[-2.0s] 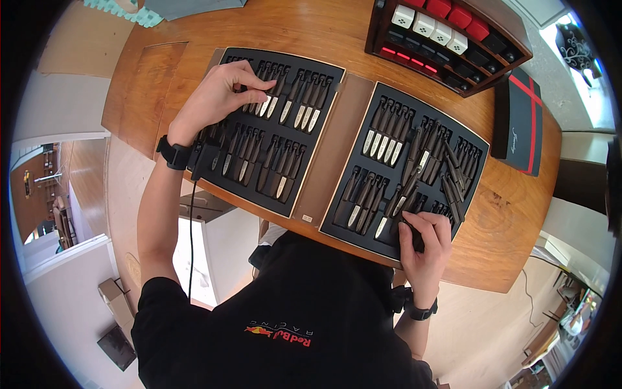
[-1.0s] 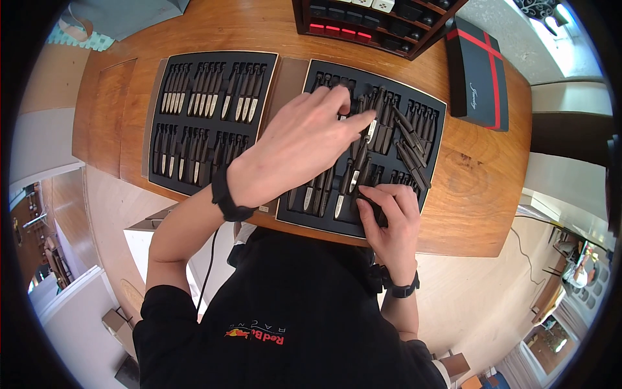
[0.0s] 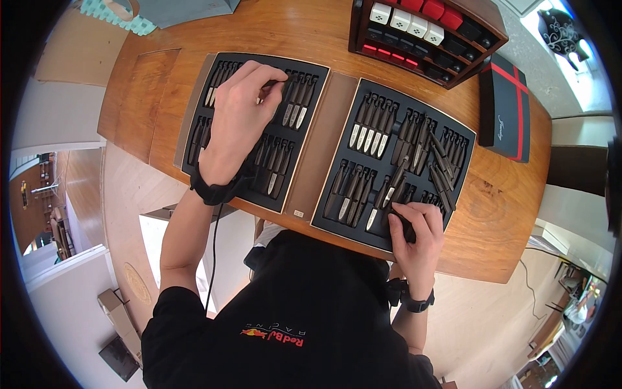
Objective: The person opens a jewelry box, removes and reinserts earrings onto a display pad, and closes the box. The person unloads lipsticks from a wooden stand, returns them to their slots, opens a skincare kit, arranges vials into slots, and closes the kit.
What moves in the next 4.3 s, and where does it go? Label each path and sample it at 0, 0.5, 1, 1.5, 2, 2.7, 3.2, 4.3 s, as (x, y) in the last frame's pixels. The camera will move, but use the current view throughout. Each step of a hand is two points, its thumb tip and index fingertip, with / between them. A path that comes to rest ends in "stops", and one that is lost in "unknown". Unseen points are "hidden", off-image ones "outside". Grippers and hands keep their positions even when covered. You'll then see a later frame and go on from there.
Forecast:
dark vial with silver label: (270, 88) (290, 96) stops
dark vial with silver label: (395, 184) (395, 184) (395, 184) (395, 184) (397, 169) (264, 155) (262, 160) (259, 162)
left hand: (277, 83)/(280, 75) (277, 111)/(288, 95) (279, 115)/(287, 85) (308, 129)/(314, 98) (394, 176)/(390, 159) (265, 157)/(268, 133) (255, 183)/(263, 156) (350, 203)/(356, 179)

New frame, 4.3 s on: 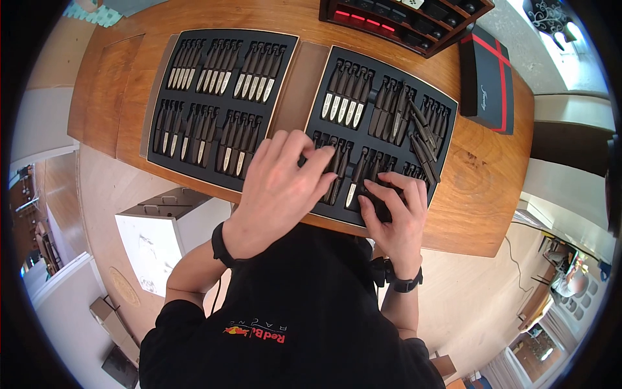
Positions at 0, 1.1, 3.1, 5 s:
left hand: (326, 179)/(331, 152) (324, 187)/(328, 170) (303, 199)/(314, 182) (304, 186)/(318, 156)

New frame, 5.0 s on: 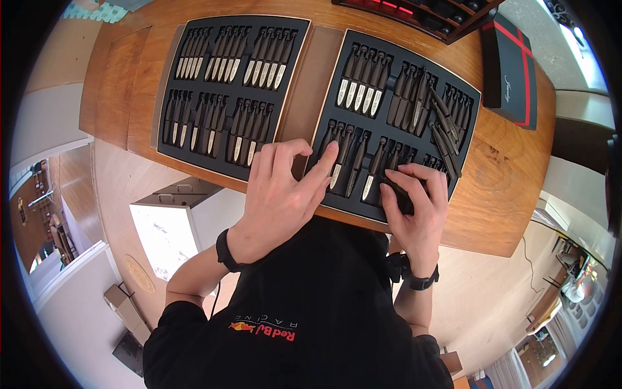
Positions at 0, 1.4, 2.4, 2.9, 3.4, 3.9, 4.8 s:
dark vial with silver label: hidden hidden (395, 195) (366, 192) (346, 155) (350, 159) (348, 161)
left hand: (318, 177)/(333, 146) (341, 193)/(354, 165) (358, 195)/(369, 169) (347, 197)/(355, 186) (342, 149)/(351, 132) (358, 150)/(364, 131) (336, 184)/(355, 151)
right hand: (387, 187)/(392, 175) (387, 188)/(392, 174) (388, 197)/(393, 185) (380, 199)/(390, 182) (382, 193)/(387, 185) stops

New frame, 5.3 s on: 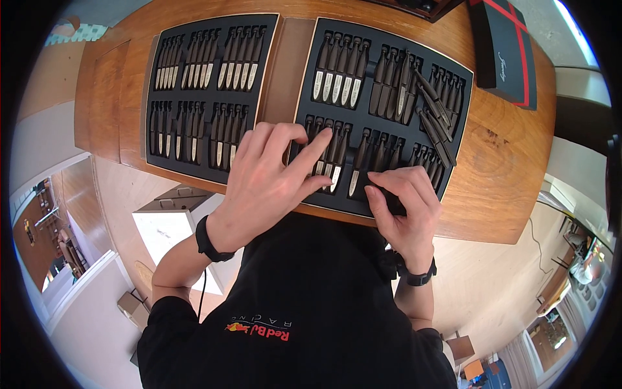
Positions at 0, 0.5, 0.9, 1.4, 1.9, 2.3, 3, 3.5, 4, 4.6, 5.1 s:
dark vial with silver label: (434, 140) (434, 140) (434, 140) (434, 140) (434, 140) (434, 140) (434, 140) (434, 140) (434, 140) (417, 170) (375, 162)
dark vial with silver label: (396, 158) (396, 158) (396, 158) (396, 158) (396, 158) (396, 171) stops
left hand: (317, 182)/(330, 138) (309, 180)/(323, 142) (320, 195)/(322, 155) (362, 210)/(375, 177) (360, 193)/(369, 173) (363, 192)/(374, 171) (362, 192)/(373, 172) (350, 196)/(359, 169) (347, 182)/(359, 163) (357, 190)/(371, 172) (371, 161)/(377, 131)
right hand: (369, 187)/(373, 177) (371, 187)/(375, 177) (364, 202)/(376, 173) (386, 201)/(385, 186) (403, 195)/(398, 186) (396, 191)/(398, 168) (392, 195)/(395, 163) (425, 190)/(437, 162) (438, 161)/(445, 137) (423, 184)/(431, 173) (381, 191)/(388, 173)

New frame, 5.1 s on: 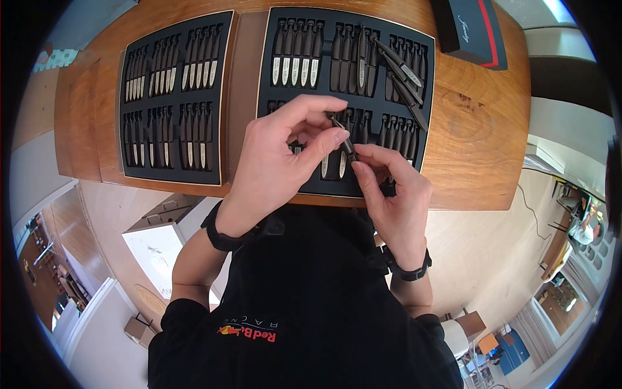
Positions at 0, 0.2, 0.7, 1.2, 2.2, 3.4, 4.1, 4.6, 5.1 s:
dark vial with silver label: (408, 103) (408, 103) (408, 103) (408, 103) (360, 145) (353, 145) stops
dark vial with silver label: (399, 77) (399, 77) (399, 77) (399, 77) (399, 77) (399, 77) (399, 77) (392, 76) (357, 144)
dark vial with silver label: (399, 63) (399, 63) (399, 63) (399, 63) (399, 63) (399, 63) (399, 63) (392, 63) (366, 136)
left hand: (338, 136)/(340, 106) (330, 126)/(329, 97) (340, 140)/(348, 109) (325, 153)/(333, 127) (335, 154)/(342, 127) (338, 162)/(351, 136) (341, 165)/(349, 136) (342, 170)/(351, 140) (349, 151)/(347, 114)
right hand: (354, 167)/(358, 147) (354, 172)/(358, 152) (362, 168)/(368, 151) (361, 169)/(366, 154) (376, 176)/(376, 159) (357, 183)/(361, 171) (378, 181)/(379, 166) (406, 89)/(414, 78) (364, 172)/(368, 160)

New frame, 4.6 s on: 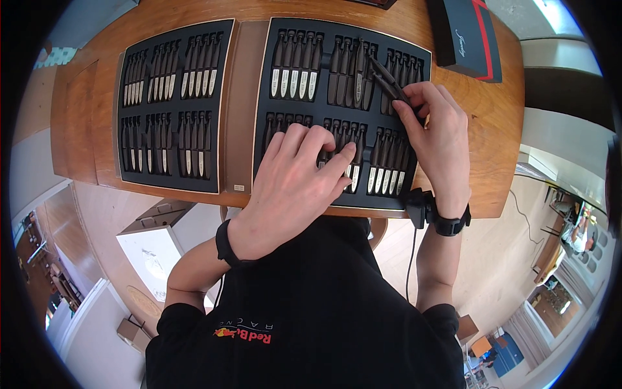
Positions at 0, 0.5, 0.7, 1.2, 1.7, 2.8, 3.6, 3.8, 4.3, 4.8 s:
dark vial with silver label: (389, 90) (353, 158) (334, 173) (234, 139) (159, 143) (152, 144) (144, 145) stops
dark vial with silver label: (389, 78) (361, 149) (357, 160) (417, 132) (373, 150) (371, 145) (343, 164) (264, 183) (218, 167) (126, 144)
left hand: (338, 181)/(347, 152) (345, 164)/(344, 129) (328, 163)/(327, 131) (222, 133)/(219, 101) (150, 137)/(143, 110) (150, 150)/(148, 130) (180, 171)/(171, 147) (245, 193)/(240, 165) (211, 169)/(217, 156) (126, 137)/(121, 125)
right hand: (401, 103)/(410, 93) (359, 183)/(363, 172) (370, 177)/(375, 163) (425, 155)/(429, 149) (386, 158)/(392, 157) (389, 153)/(393, 153) (367, 172)/(368, 163) (303, 182)/(302, 168) (255, 184)/(254, 170) (260, 182)/(254, 174)

